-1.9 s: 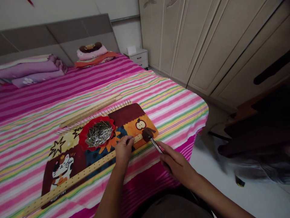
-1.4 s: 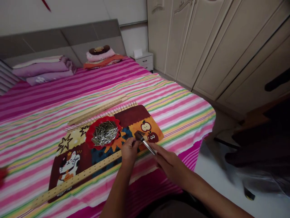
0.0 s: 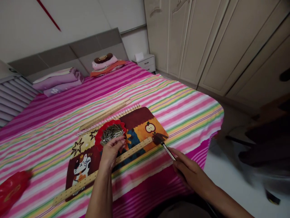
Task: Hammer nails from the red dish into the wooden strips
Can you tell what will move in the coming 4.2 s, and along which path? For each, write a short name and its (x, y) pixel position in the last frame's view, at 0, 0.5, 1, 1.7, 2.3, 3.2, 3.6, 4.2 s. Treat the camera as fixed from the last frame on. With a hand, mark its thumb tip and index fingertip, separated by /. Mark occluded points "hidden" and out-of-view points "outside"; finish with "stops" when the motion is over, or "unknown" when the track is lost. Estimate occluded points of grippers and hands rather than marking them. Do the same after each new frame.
hammer with steel handle: (169, 153) (169, 154) (168, 155) (151, 153) (164, 155) (164, 155) (163, 155) (145, 153)
thin steel nail: (124, 139) (135, 141) (138, 143) (137, 145) hidden hidden hidden hidden
left hand: (126, 140)/(124, 137) (137, 141)/(136, 139) (139, 142)/(139, 141) (139, 144)/(140, 147) (111, 143)/(111, 144) (134, 145)/(133, 145) (135, 146)/(135, 146) (135, 147)/(136, 149)
right hand: (172, 160)/(166, 148) (172, 161)/(166, 150) (170, 162)/(164, 150) (155, 157)/(145, 148) (166, 161)/(160, 148) (167, 162)/(161, 149) (167, 162)/(159, 149) (148, 157)/(138, 147)

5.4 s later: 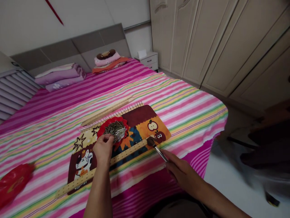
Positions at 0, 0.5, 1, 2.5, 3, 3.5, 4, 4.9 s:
hammer with steel handle: (162, 156) (163, 156) (162, 157) (159, 154) (159, 155) (159, 156) (159, 156) (143, 153)
thin steel nail: (111, 135) (128, 142) (129, 144) hidden hidden hidden hidden hidden
thin steel nail: hidden hidden hidden hidden (112, 138) (118, 144) (123, 147) (128, 148)
left hand: (112, 136)/(112, 138) (129, 144)/(129, 145) (132, 145)/(131, 145) (118, 137)/(118, 139) (112, 137)/(111, 137) (119, 144)/(118, 146) (126, 146)/(125, 147) (129, 149)/(129, 148)
right hand: (167, 162)/(158, 149) (168, 162)/(159, 149) (166, 164)/(156, 150) (163, 160)/(155, 148) (163, 162)/(155, 148) (163, 162)/(155, 149) (164, 163)/(155, 150) (147, 159)/(137, 148)

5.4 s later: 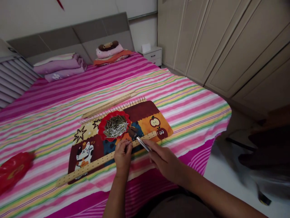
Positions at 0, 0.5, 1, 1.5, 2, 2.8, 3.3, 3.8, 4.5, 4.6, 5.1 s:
hammer with steel handle: (145, 147) (163, 149) (163, 148) (162, 149) (161, 151) (135, 151) (154, 150) (159, 151) stops
thin steel nail: hidden hidden (115, 128) (112, 139) (122, 143) (125, 145) hidden hidden hidden hidden hidden
thin steel nail: hidden hidden hidden hidden hidden hidden hidden hidden (112, 155) (113, 158) (117, 152)
left hand: (131, 143)/(131, 143) (119, 131)/(120, 130) (117, 128)/(117, 128) (125, 141)/(121, 141) (125, 143)/(123, 144) (126, 147)/(126, 148) (116, 139)/(116, 137) (116, 132)/(118, 133) (111, 157)/(111, 158) (112, 160)/(113, 161) (119, 152)/(118, 151)
right hand: (150, 152)/(140, 141) (166, 154)/(159, 141) (167, 154)/(160, 142) (167, 156)/(159, 143) (166, 158)/(158, 145) (140, 155)/(129, 146) (158, 156)/(150, 144) (163, 158)/(155, 145) (162, 160)/(153, 147) stops

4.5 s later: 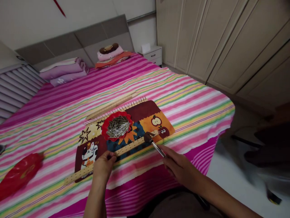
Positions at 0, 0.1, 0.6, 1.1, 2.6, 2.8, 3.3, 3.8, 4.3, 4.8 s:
hammer with steel handle: (159, 151) (159, 151) (161, 152) (159, 153) (133, 153) (145, 164) (149, 180) (156, 169) (158, 164) (160, 163)
perforated wooden strip: (117, 153) (117, 153) (117, 153) (117, 153) (117, 153) (110, 158) (122, 147) stops
thin steel nail: (115, 154) (116, 157) (120, 151) (121, 146) (124, 147) hidden hidden hidden hidden hidden
thin steel nail: hidden hidden hidden hidden hidden hidden hidden hidden (119, 128) (124, 136)
left hand: (115, 156)/(115, 157) (116, 159)/(116, 160) (121, 151)/(121, 150) (124, 146)/(122, 146) (126, 147)/(126, 147) (118, 154)/(115, 149) (125, 147)/(125, 143) (119, 131)/(121, 129) (118, 129)/(119, 130) (124, 137)/(124, 134)
right hand: (164, 158)/(155, 145) (163, 158)/(155, 146) (163, 158)/(155, 144) (161, 159)/(154, 145) (139, 159)/(128, 148) (152, 170)/(139, 158) (157, 188)/(142, 171) (161, 178)/(150, 162) (163, 171)/(154, 157) (163, 171)/(156, 157)

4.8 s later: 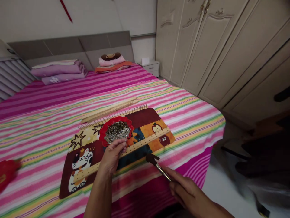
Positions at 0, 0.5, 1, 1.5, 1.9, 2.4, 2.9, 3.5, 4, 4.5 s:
hammer with steel handle: (164, 173) (172, 165) (171, 166) (163, 161) (148, 148) (161, 158) (165, 158) (166, 159) (167, 160) (166, 161)
thin steel nail: (126, 142) (132, 141) (134, 141) (135, 142) (136, 142) hidden hidden hidden hidden hidden
thin steel nail: hidden hidden hidden hidden hidden hidden hidden (113, 133) (128, 145) (129, 144)
left hand: (127, 143)/(125, 140) (135, 141)/(133, 141) (135, 141)/(135, 141) (136, 142)/(137, 143) (136, 143)/(137, 144) (130, 142)/(132, 140) (117, 139)/(118, 139) (115, 136)/(116, 136) (130, 144)/(128, 144) (131, 142)/(129, 142)
right hand: (169, 181)/(159, 166) (176, 174)/(168, 159) (174, 174)/(167, 160) (167, 168)/(159, 154) (151, 154)/(143, 142) (165, 163)/(158, 151) (168, 164)/(163, 152) (170, 165)/(164, 153) (170, 167)/(164, 154) (168, 168)/(163, 155)

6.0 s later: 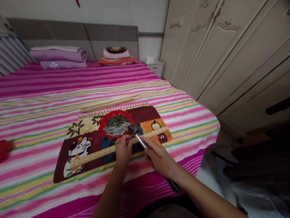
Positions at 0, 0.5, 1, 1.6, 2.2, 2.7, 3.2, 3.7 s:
hammer with steel handle: (143, 144) (159, 148) (162, 152) (159, 154) (155, 152) (139, 146) (157, 154) (158, 153)
thin steel nail: (131, 138) (131, 141) (135, 147) (123, 140) (127, 141) (126, 141) hidden hidden
left hand: (131, 139)/(131, 138) (132, 141)/(131, 142) (135, 148)/(133, 145) (125, 139)/(123, 139) (128, 140)/(128, 140) (127, 141)/(129, 141) (117, 136)/(118, 135) (109, 132)/(113, 132)
right hand: (146, 150)/(138, 138) (161, 154)/(155, 142) (165, 158)/(160, 146) (161, 160)/(157, 148) (158, 158)/(152, 146) (142, 151)/(135, 140) (160, 159)/(154, 147) (162, 159)/(157, 147)

